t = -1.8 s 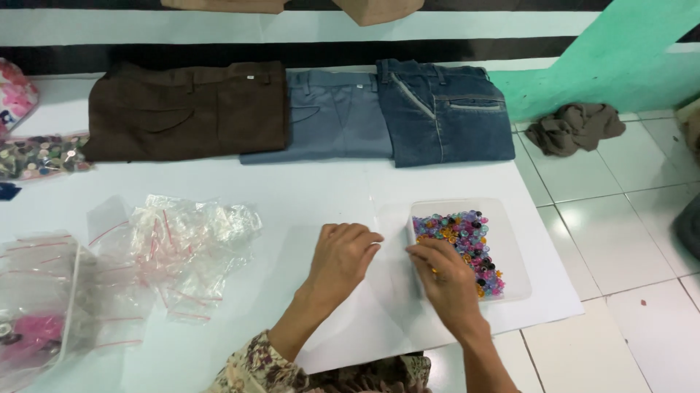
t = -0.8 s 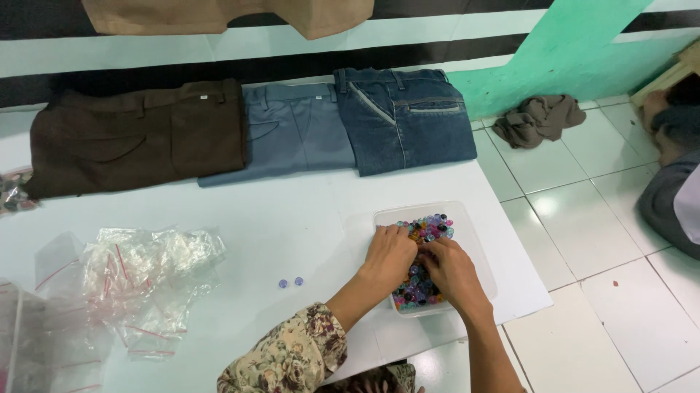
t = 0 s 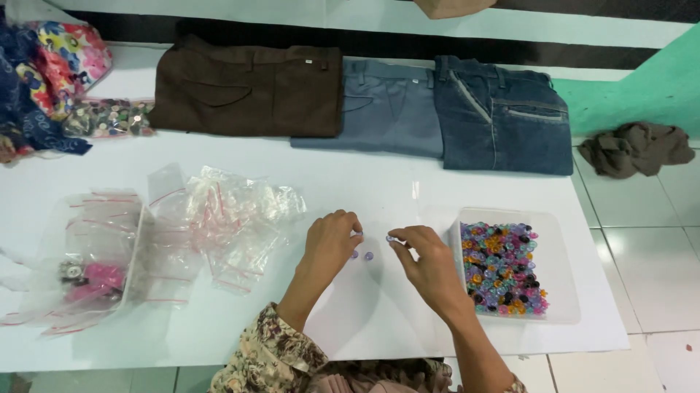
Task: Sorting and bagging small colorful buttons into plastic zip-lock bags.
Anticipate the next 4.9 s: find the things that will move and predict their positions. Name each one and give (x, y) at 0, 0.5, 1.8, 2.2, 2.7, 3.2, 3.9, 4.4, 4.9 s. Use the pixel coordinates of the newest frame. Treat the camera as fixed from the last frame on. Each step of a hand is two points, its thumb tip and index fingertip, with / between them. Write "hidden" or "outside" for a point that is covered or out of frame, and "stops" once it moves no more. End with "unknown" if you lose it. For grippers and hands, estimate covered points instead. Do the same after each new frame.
translucent purple button: (389, 238) (369, 242) stops
translucent purple button: hidden hidden hidden (403, 211) (359, 228) stops
translucent purple button: hidden hidden hidden (449, 230) (371, 230) stops
left hand: (358, 241)/(356, 233) (355, 247)/(354, 236) (480, 244)/(482, 241) (401, 217)/(396, 211) (359, 229)/(356, 225) (380, 225)/(377, 218) (471, 261)/(468, 270) (464, 270)/(466, 262) (351, 273)/(351, 268)
right hand: (392, 245)/(389, 234) (376, 247)/(372, 237) (487, 258)/(490, 252) (451, 235)/(453, 226) (375, 234)/(376, 227) (397, 247)/(395, 236) (494, 277)/(488, 270) (495, 269)/(494, 258) (375, 284)/(372, 272)

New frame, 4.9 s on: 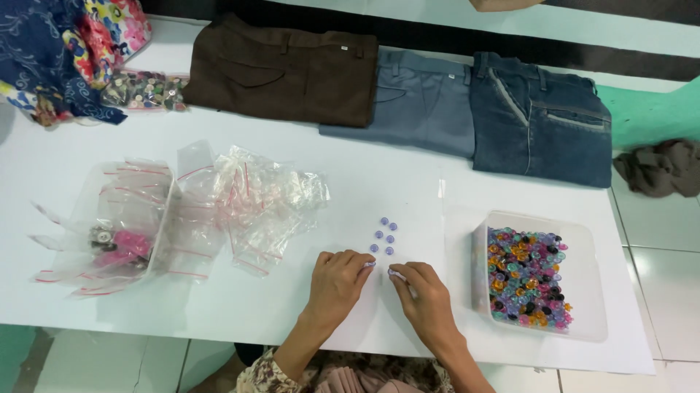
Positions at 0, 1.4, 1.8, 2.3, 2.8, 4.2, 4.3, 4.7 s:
translucent purple button: (393, 272) (380, 265) stops
translucent purple button: hidden hidden hidden (378, 275) (359, 284) hidden hidden (364, 280)
translucent purple button: hidden hidden hidden (448, 316) (381, 285) stops
left hand: (371, 265)/(371, 260) (491, 279)/(491, 282) (498, 269)/(499, 271) (379, 284)/(379, 274) (360, 289)/(356, 283) (247, 287)/(247, 276) stops
right hand: (394, 279)/(392, 266) (511, 296)/(508, 293) (520, 290)/(516, 282) (453, 328)/(453, 313) (382, 295)/(381, 281) (289, 256)/(280, 237) (278, 258)/(275, 242) (281, 244)/(280, 240)

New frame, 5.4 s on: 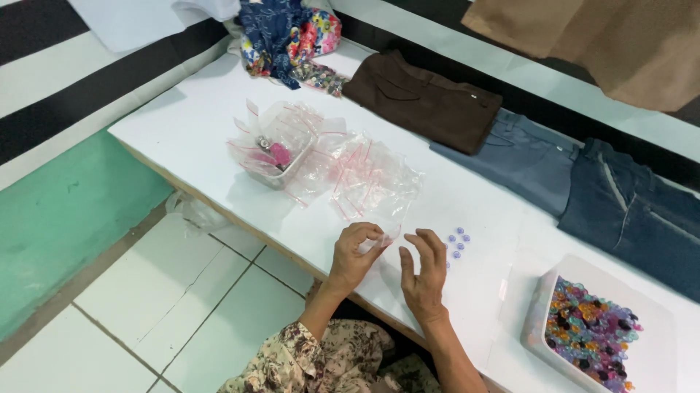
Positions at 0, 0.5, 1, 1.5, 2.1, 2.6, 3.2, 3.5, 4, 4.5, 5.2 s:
translucent purple button: (452, 238) (452, 238) (452, 238) (452, 238) (452, 238) (452, 238) (452, 238) (452, 238) (452, 238) (452, 238) (481, 220)
translucent purple button: (459, 230) (459, 230) (459, 230) (459, 230) (459, 230) (464, 234) (481, 202) (473, 212) hidden hidden hidden
small clear zip-lock bag with red seal: (382, 236) (397, 250) (394, 254) (396, 257) (432, 229) (457, 202) (464, 204) (454, 210) (454, 216) (449, 197) (450, 206)
left hand: (391, 242)/(381, 241) (396, 252)/(389, 249) (406, 263)/(405, 241) (403, 267)/(402, 240) (448, 245)/(443, 215) (464, 223)/(469, 195) (472, 223)/(478, 201) (465, 231)/(472, 205) (465, 236)/(474, 209) (460, 208)/(462, 190) (461, 222)/(464, 198)
right hand: (404, 248)/(408, 234) (389, 258)/(399, 248) (395, 258)/(399, 256) (410, 266)/(408, 252) (465, 233)/(471, 227) (464, 235)/(464, 229) (483, 208)/(487, 195) (477, 217)/(480, 204) (476, 216)/(484, 203) (458, 235)/(458, 224) (478, 219)/(482, 208)

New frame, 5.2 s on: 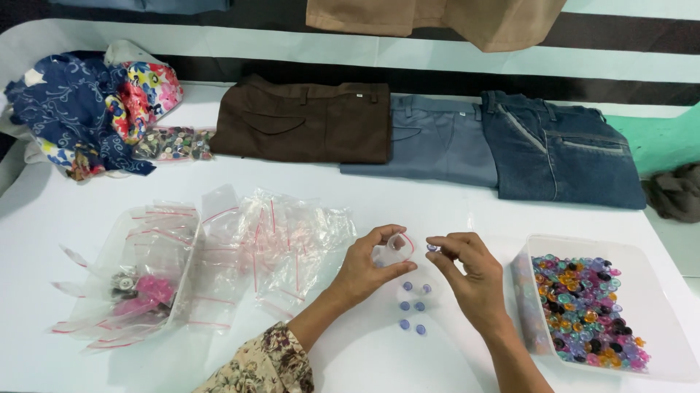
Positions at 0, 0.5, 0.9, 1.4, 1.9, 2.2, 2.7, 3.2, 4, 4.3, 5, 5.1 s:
translucent purple button: (427, 288) (427, 288) (427, 288) (424, 278) (421, 265) hidden hidden hidden hidden hidden hidden hidden
translucent purple button: (405, 306) (405, 306) (405, 306) (405, 306) (405, 306) (405, 306) (405, 306) (413, 293) (432, 260) hidden hidden hidden
translucent purple button: (421, 329) (421, 329) (421, 329) (421, 329) (421, 329) (421, 329) (421, 329) (421, 329) (421, 329) (421, 329) (431, 294) (433, 280)
small clear zip-lock bag with red seal: (394, 251) (400, 260) (399, 256) (385, 238) (399, 263) (399, 263) (369, 230) (389, 246) (404, 265) (382, 237) (396, 255) (401, 262)
left hand: (415, 268)/(404, 232) (422, 277)/(415, 241) (420, 272)/(411, 238) (403, 249)/(392, 223) (419, 279)/(413, 244) (419, 278)/(414, 244) (379, 227)/(371, 205) (411, 260)/(398, 227) (423, 281)/(416, 247) (403, 248)/(392, 219) (416, 271)/(407, 235) (420, 279)/(414, 243)
right hand: (431, 256)/(430, 242) (425, 263)/(425, 242) (432, 258)/(430, 242) (412, 288)/(400, 290) (425, 267)/(420, 259) (424, 266)/(419, 252) (411, 308)/(405, 294) (418, 297)/(410, 293) (427, 263)/(424, 248) (433, 270)/(426, 262) (426, 298)/(419, 291) (430, 286)/(424, 275)

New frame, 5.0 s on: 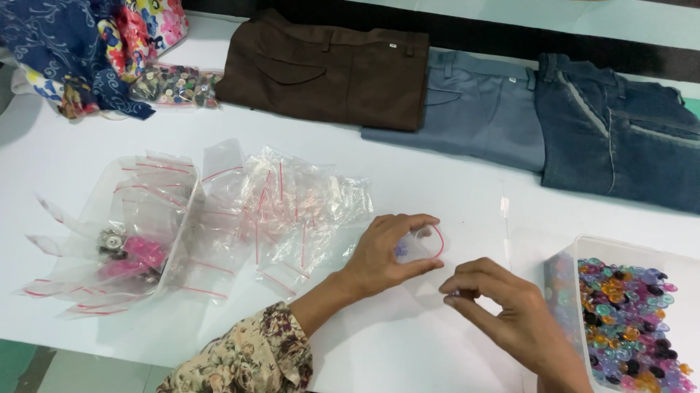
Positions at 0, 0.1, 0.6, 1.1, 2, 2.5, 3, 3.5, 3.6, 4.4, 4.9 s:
translucent purple button: (453, 294) (458, 279) (458, 267) hidden hidden hidden hidden hidden hidden hidden hidden
small clear zip-lock bag with red seal: (419, 246) (424, 254) (427, 262) (417, 250) (456, 239) (445, 233) (447, 240) (462, 236) (461, 236) (448, 233) (453, 243)
left hand: (440, 267)/(435, 224) (444, 277)/(442, 235) (447, 285)/(449, 241) (421, 230)/(443, 222) (438, 254)/(438, 245) (431, 246)/(428, 248) (435, 251)/(425, 257) (436, 267)/(433, 258) (438, 270)/(434, 260) (435, 251)/(430, 250) (436, 258)/(433, 254)
right hand: (449, 301)/(442, 292) (456, 289)/(451, 275) (458, 275)/(452, 257) (451, 263)/(450, 233) (449, 257)/(447, 255) (441, 258)/(437, 259) (445, 258)/(444, 265) (447, 254)/(446, 255) (448, 254)/(448, 258) (445, 251)/(444, 263) (453, 250)/(450, 247)

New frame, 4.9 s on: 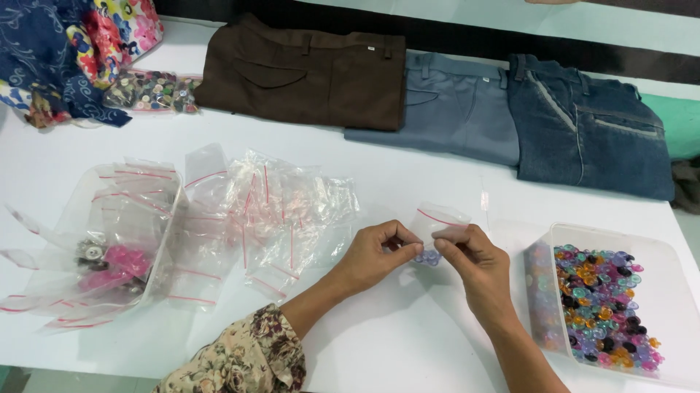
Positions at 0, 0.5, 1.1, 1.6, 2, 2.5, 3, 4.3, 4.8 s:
small clear zip-lock bag with red seal: (436, 235) (443, 239) (429, 242) (424, 248) (413, 249) (394, 243) (198, 257) hidden hidden
left hand: (421, 250)/(418, 246) (425, 259)/(420, 252) (420, 245)/(420, 238) (420, 248)/(419, 243) (420, 249)/(420, 246) (398, 247)/(400, 230) (16, 313)/outside (592, 287)/(595, 286) (582, 255)/(578, 262)
right hand: (436, 241)/(434, 238) (441, 243)/(439, 236) (439, 247)/(435, 243) (447, 244)/(443, 240) (441, 248)/(438, 240) (421, 243)/(420, 233) (226, 230)/(223, 223) (652, 309)/(645, 293) (607, 288)/(598, 273)

